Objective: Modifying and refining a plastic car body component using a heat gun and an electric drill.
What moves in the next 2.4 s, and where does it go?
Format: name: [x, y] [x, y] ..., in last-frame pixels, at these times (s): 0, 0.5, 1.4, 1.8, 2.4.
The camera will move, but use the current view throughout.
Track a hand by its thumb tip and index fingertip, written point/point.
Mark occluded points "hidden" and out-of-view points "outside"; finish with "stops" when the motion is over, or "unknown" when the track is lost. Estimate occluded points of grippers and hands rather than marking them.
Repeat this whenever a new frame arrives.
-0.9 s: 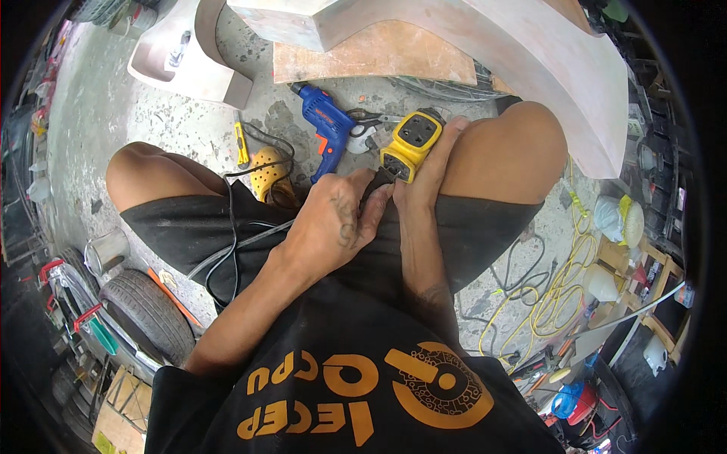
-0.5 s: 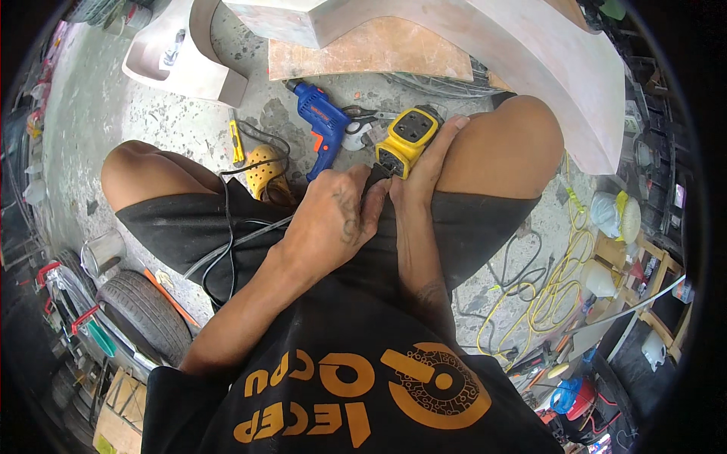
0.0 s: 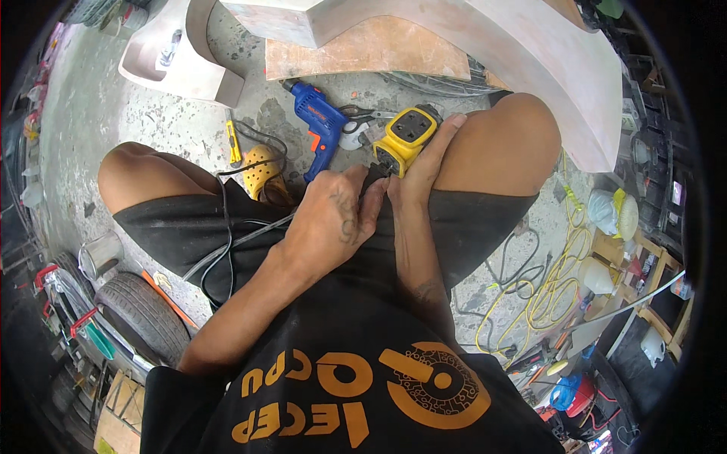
yellow power socket cube: [404, 140] [405, 138] [389, 145] [392, 146] [333, 252]
black plug with gray cord: [376, 174] [376, 175] [360, 194] [318, 187] [261, 173]
left hand: [379, 186]/[364, 193] [382, 186]/[365, 194] [364, 201]/[349, 207] [310, 190]/[327, 202] [232, 174]/[286, 201]
right hand: [461, 123]/[430, 110] [464, 124]/[437, 108] [438, 118]/[401, 117] [446, 112]/[394, 121] [308, 158]/[283, 137]

